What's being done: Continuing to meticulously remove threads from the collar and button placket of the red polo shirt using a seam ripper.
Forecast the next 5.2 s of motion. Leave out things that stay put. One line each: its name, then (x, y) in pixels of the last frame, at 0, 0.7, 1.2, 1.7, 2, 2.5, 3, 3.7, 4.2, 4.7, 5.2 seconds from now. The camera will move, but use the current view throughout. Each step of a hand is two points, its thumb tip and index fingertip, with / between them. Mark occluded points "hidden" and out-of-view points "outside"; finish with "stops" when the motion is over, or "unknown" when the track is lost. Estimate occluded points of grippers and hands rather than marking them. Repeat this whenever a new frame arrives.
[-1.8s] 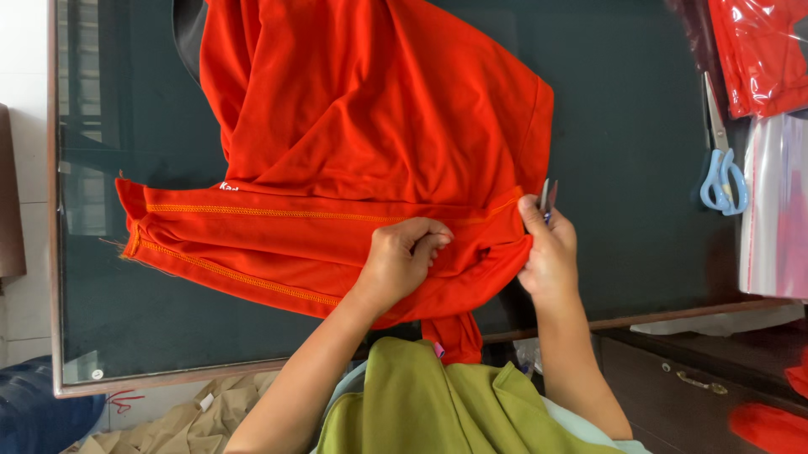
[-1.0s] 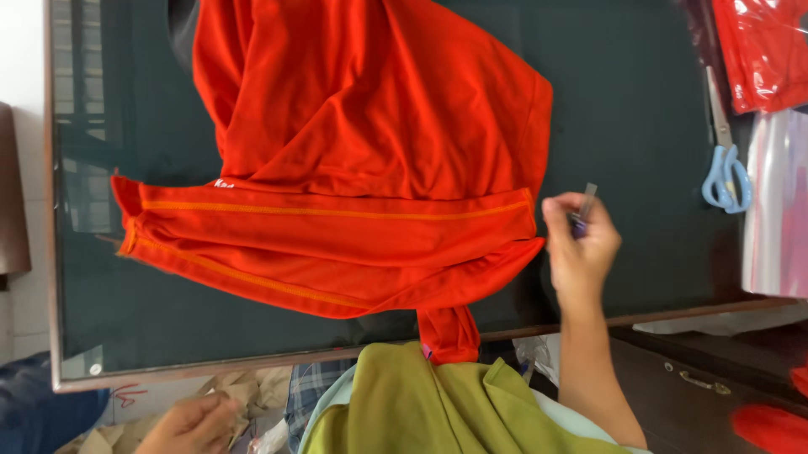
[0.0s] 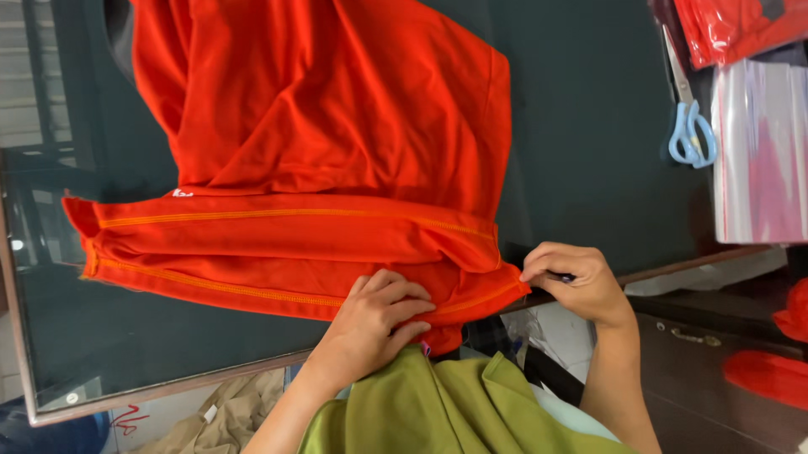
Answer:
small purple thread snips: (559, 276) (528, 250) (535, 234) (527, 263) (539, 257) (525, 261) (517, 251) (509, 251) (514, 244) (543, 273) (538, 274)
left hand: (431, 330)/(435, 315) (486, 305)/(499, 273) (483, 261)/(496, 224) (504, 271)/(502, 251) (500, 268)/(500, 262) (499, 270)/(498, 264) (501, 268)/(500, 264) (499, 265)/(500, 262) (498, 264)/(497, 264) (499, 269)/(499, 270) (509, 268)/(508, 266)
right hand: (525, 283)/(525, 290) (496, 264)/(502, 263) (515, 243)/(514, 252) (494, 267)/(492, 255) (517, 260)/(518, 244) (511, 260)/(518, 248) (510, 263)/(522, 245) (509, 264)/(517, 246) (516, 251)/(516, 245) (512, 280)/(517, 276) (528, 279)/(534, 269)

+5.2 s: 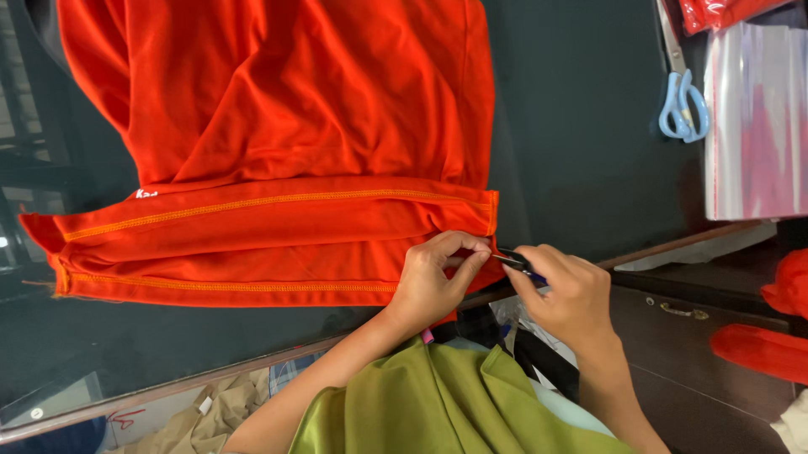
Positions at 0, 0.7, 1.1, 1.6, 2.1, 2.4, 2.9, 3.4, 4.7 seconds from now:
red polo shirt: (287, 134) (285, 134) (286, 134) (285, 135) (285, 137) (284, 137) (284, 135) (283, 134) (293, 111)
small purple thread snips: (520, 264) (547, 247) (533, 240) (531, 244) (543, 247) (552, 272) (541, 236) (546, 237) (491, 231)
left hand: (489, 259)/(488, 256) (469, 252)/(475, 252) (479, 247)/(485, 243) (494, 249)/(495, 242) (492, 253)/(493, 251) (490, 257)/(493, 257) (495, 264)/(493, 259) (403, 253)/(412, 255) (460, 268)/(450, 248)
right hand: (509, 269)/(516, 258) (528, 245)/(528, 247) (508, 249)/(496, 249) (508, 252)/(500, 261) (508, 260)/(505, 263) (521, 277)/(523, 269) (512, 244)/(511, 250) (521, 249)/(518, 252) (466, 249)/(465, 252)

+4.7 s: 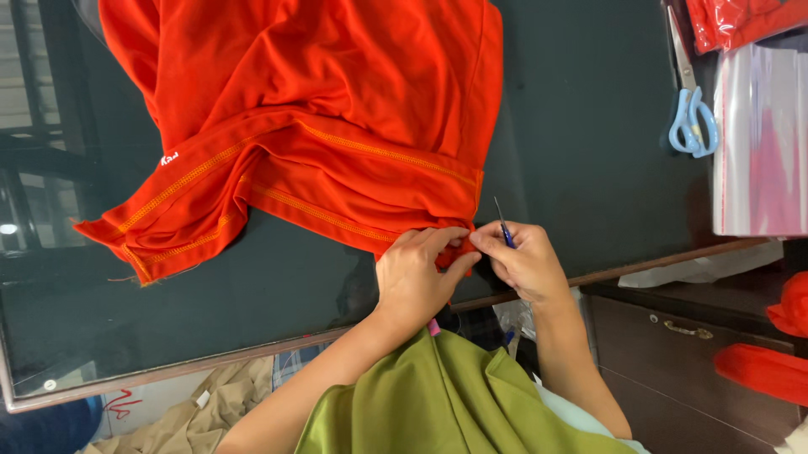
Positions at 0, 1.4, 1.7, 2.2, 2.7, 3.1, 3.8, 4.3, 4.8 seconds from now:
small purple thread snips: (505, 230) (495, 262) (489, 261) (515, 258) (522, 258) (505, 261) (510, 257) (496, 260) (517, 262)
left hand: (475, 261)/(466, 241) (468, 258)/(465, 258) (469, 260)/(466, 260) (477, 255)/(470, 251) (469, 252)/(471, 254) stops
right hand: (479, 245)/(478, 248) (484, 271)/(498, 264) (484, 269)/(494, 266) (485, 263)/(483, 255) (495, 266)/(495, 262) (494, 264)/(503, 254) (502, 267)/(508, 263) (493, 268)/(502, 258) (495, 271)/(500, 268)

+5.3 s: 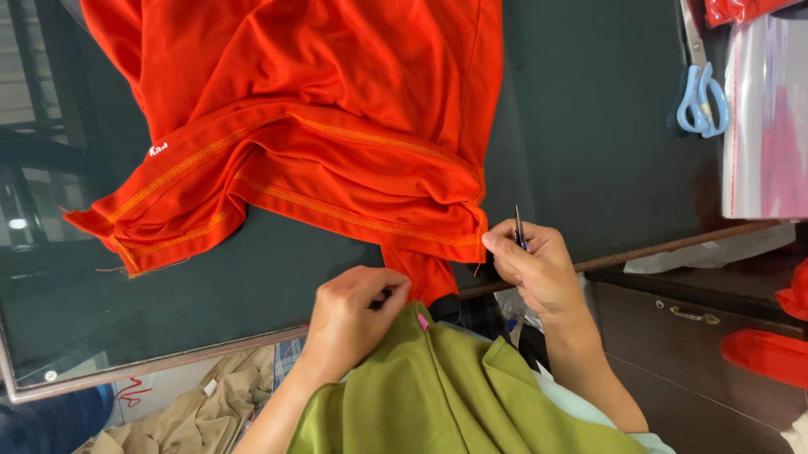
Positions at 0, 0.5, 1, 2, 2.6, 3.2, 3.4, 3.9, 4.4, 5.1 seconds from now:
red polo shirt: (316, 93) (312, 92) (306, 92) (307, 89) (308, 91) (308, 93) (307, 91) (302, 90) (357, 93) (338, 105)
small purple thread snips: (519, 232) (502, 245) (500, 256) (506, 254) (480, 278) (478, 279) (479, 268) (509, 229) (703, 139) (313, 195)
left hand: (405, 291)/(408, 292) (268, 374)/(259, 367) (444, 278)/(448, 271) (454, 267)/(456, 268) (460, 273)/(459, 266) (457, 275)/(456, 273) (464, 275)/(462, 276) (257, 218)/(236, 198) (218, 202)/(209, 205) (270, 250)/(258, 255)
right hand: (489, 246)/(489, 251) (470, 245)/(469, 261) (468, 248)/(463, 259) (477, 247)/(474, 260) (492, 283)/(475, 313) (487, 277)/(474, 312) (491, 273)/(469, 305) (477, 232)/(490, 221) (664, 143)/(674, 163) (289, 212)/(276, 189)

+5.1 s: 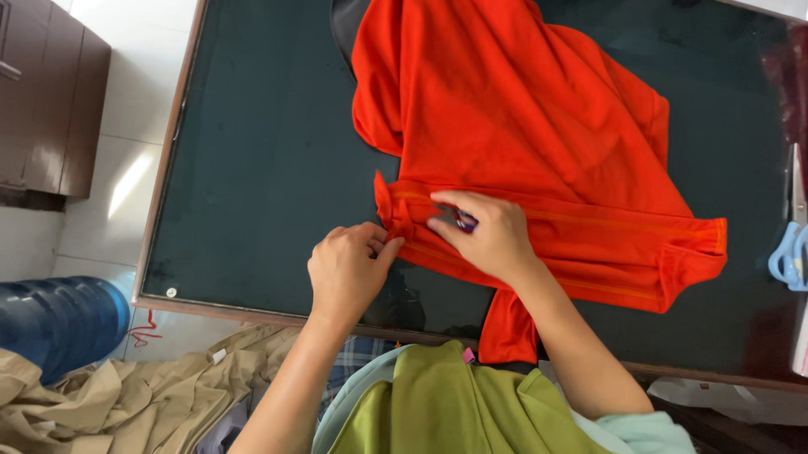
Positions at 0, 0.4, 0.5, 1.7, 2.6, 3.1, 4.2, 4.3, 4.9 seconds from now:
red polo shirt: (518, 158) (513, 152) (513, 152) (512, 156) (503, 157) stops
small purple thread snips: (461, 219) (484, 212) (478, 248) (480, 239) (472, 242) (384, 250) (401, 245) (402, 244) (380, 270)
left hand: (397, 252)/(382, 253) (343, 235)/(346, 234) (363, 246)/(368, 245) (387, 235)/(381, 230) (370, 239)/(368, 240) (360, 243)/(357, 250) (380, 267)/(358, 251) (373, 267)/(364, 263) (351, 266)/(347, 277)
right hand: (433, 227)/(433, 205) (456, 208)/(454, 203) (442, 243)/(440, 237) (455, 240)/(452, 237) (448, 242)/(447, 237) (380, 263)/(393, 260) (388, 253)/(404, 257) (389, 256)/(406, 257) (382, 283)/(394, 280)

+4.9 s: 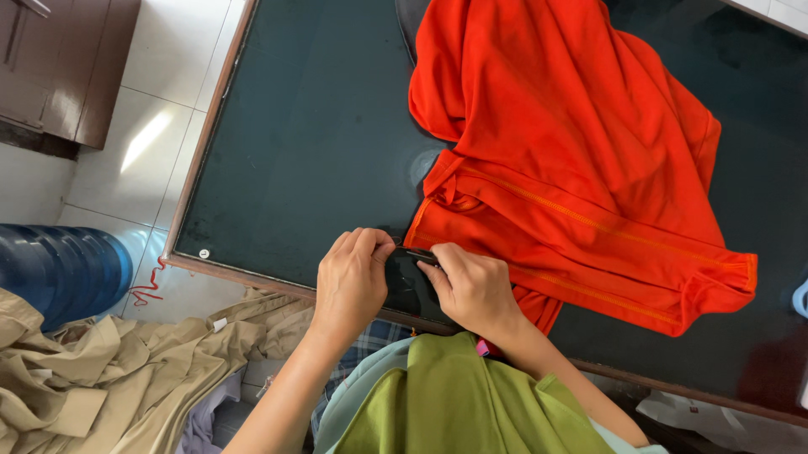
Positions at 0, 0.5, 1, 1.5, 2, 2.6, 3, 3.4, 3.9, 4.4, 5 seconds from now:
small purple thread snips: (422, 256) (421, 250) (420, 252) (418, 253) (439, 248) (436, 274) (470, 299) (492, 200) (509, 207) (476, 287) (482, 223)
left hand: (393, 248)/(387, 259) (400, 254)/(393, 267) (401, 256)/(393, 271) (402, 258)/(394, 271) (397, 274)/(391, 287) (323, 315)/(325, 300) (421, 218)/(417, 211) (399, 204)/(412, 235) (413, 213)/(416, 206) (377, 262)/(377, 250) (407, 251)/(411, 244)
right hand: (422, 269)/(435, 267) (423, 260)/(434, 262) (423, 259)/(433, 258) (424, 258)/(431, 258) (430, 255)/(439, 252) (456, 276)/(432, 267) (442, 300)/(433, 305) (455, 205)/(458, 182) (461, 221)/(470, 207) (458, 274)/(445, 276) (444, 232)/(449, 236)

